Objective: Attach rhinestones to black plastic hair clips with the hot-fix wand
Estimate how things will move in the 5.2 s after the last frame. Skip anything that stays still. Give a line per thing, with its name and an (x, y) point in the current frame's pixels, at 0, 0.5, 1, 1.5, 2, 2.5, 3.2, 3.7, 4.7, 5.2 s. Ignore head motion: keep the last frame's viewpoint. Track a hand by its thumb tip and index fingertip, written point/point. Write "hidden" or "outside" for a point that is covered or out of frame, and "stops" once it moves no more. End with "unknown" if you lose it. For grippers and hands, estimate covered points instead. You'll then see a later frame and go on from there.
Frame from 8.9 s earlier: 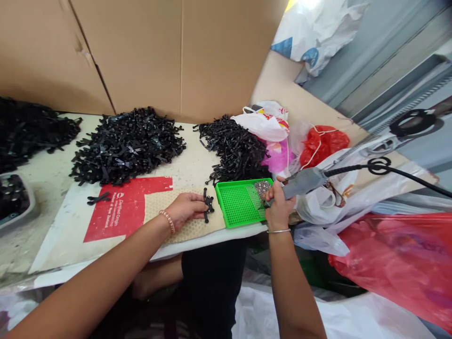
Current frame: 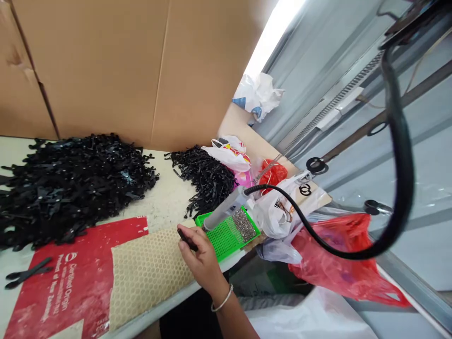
long black plastic clip piece: (187, 239) (167, 264) (158, 268) (110, 333) (118, 337) outside outside outside outside outside
forked black plastic clip piece: (28, 273) (28, 273) (28, 273) (28, 273) (28, 273) (28, 273) (24, 293) (67, 338) (82, 325) (76, 327)
right hand: (182, 244)/(178, 228) (160, 275)/(153, 254) (155, 278)/(157, 258) outside/(104, 328) outside outside/(61, 325) (9, 296)/(8, 277) (57, 338)/(69, 307) (81, 334)/(89, 300) (77, 336)/(91, 300)

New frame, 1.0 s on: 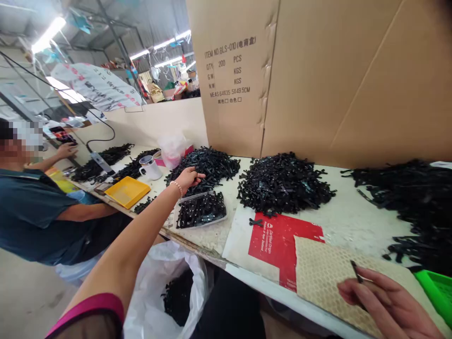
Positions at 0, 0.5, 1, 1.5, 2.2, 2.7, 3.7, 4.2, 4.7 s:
long black plastic clip piece: (358, 280) (328, 284) (334, 294) (275, 257) (259, 268) (296, 308) (294, 299) (300, 298) (295, 294)
forked black plastic clip piece: (256, 223) (256, 223) (256, 223) (256, 223) (262, 226) (291, 264) stops
short black plastic clip piece: hidden (308, 276) (318, 283) (266, 246) (259, 253) hidden hidden hidden hidden
left hand: (197, 176)/(202, 171) (313, 291)/(314, 274) (324, 301)/(322, 285) (269, 246)/(272, 252) (259, 253)/(265, 266) (299, 285)/(303, 306) (302, 285)/(299, 300) (302, 281)/(301, 298) (296, 277)/(291, 279)
right hand: (356, 284)/(353, 269) (327, 291)/(323, 276) (332, 300)/(330, 296) (297, 270)/(288, 253) (263, 223)/(260, 215) (295, 256)/(291, 247) (301, 268)/(298, 254) stops

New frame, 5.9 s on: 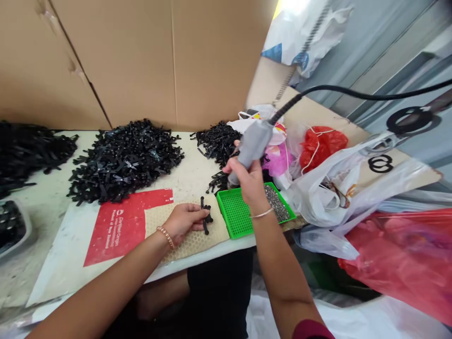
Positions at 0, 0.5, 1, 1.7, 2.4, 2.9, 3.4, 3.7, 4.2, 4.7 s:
grey corded hot-fix wand: (251, 149) (302, 189) (295, 189) (293, 189) (254, 173) (252, 173) (251, 175) (247, 175) (228, 169) (297, 183)
right hand: (230, 162)/(231, 160) (282, 186)/(277, 185) (278, 186)/(274, 185) (273, 186)/(270, 186) (234, 168)/(229, 168) (232, 171)/(228, 170) (231, 174)/(228, 173) (225, 175)/(223, 174) (202, 176)/(205, 178) (278, 179)/(276, 181)

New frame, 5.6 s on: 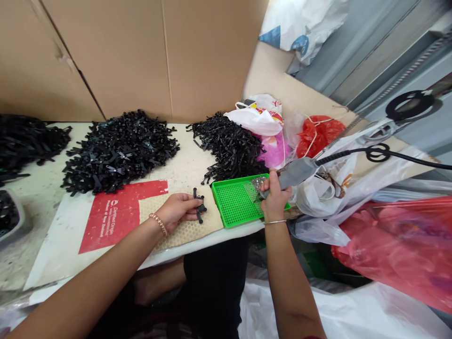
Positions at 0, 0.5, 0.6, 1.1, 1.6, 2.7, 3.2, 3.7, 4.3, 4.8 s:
grey corded hot-fix wand: (291, 175) (291, 175) (291, 175) (289, 175) (285, 175) (242, 177) (236, 178) (227, 177) (290, 172) (286, 172)
right hand: (272, 172)/(271, 172) (271, 172)/(270, 172) (271, 172)/(271, 172) (268, 172)/(267, 176) (265, 172)/(256, 168) (222, 175)/(219, 173) (211, 179)/(213, 179) (206, 183)/(206, 178) (270, 168)/(270, 174) (268, 169)/(267, 172)

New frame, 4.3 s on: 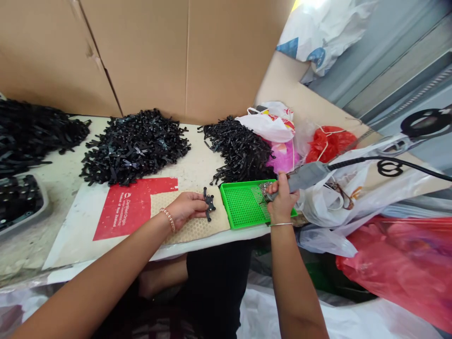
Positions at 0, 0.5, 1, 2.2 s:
grey corded hot-fix wand: (301, 179) (297, 178) (317, 182) (247, 170)
right hand: (281, 174)/(280, 180) (279, 175)/(276, 177) (295, 174)/(289, 169) (229, 168)/(228, 167)

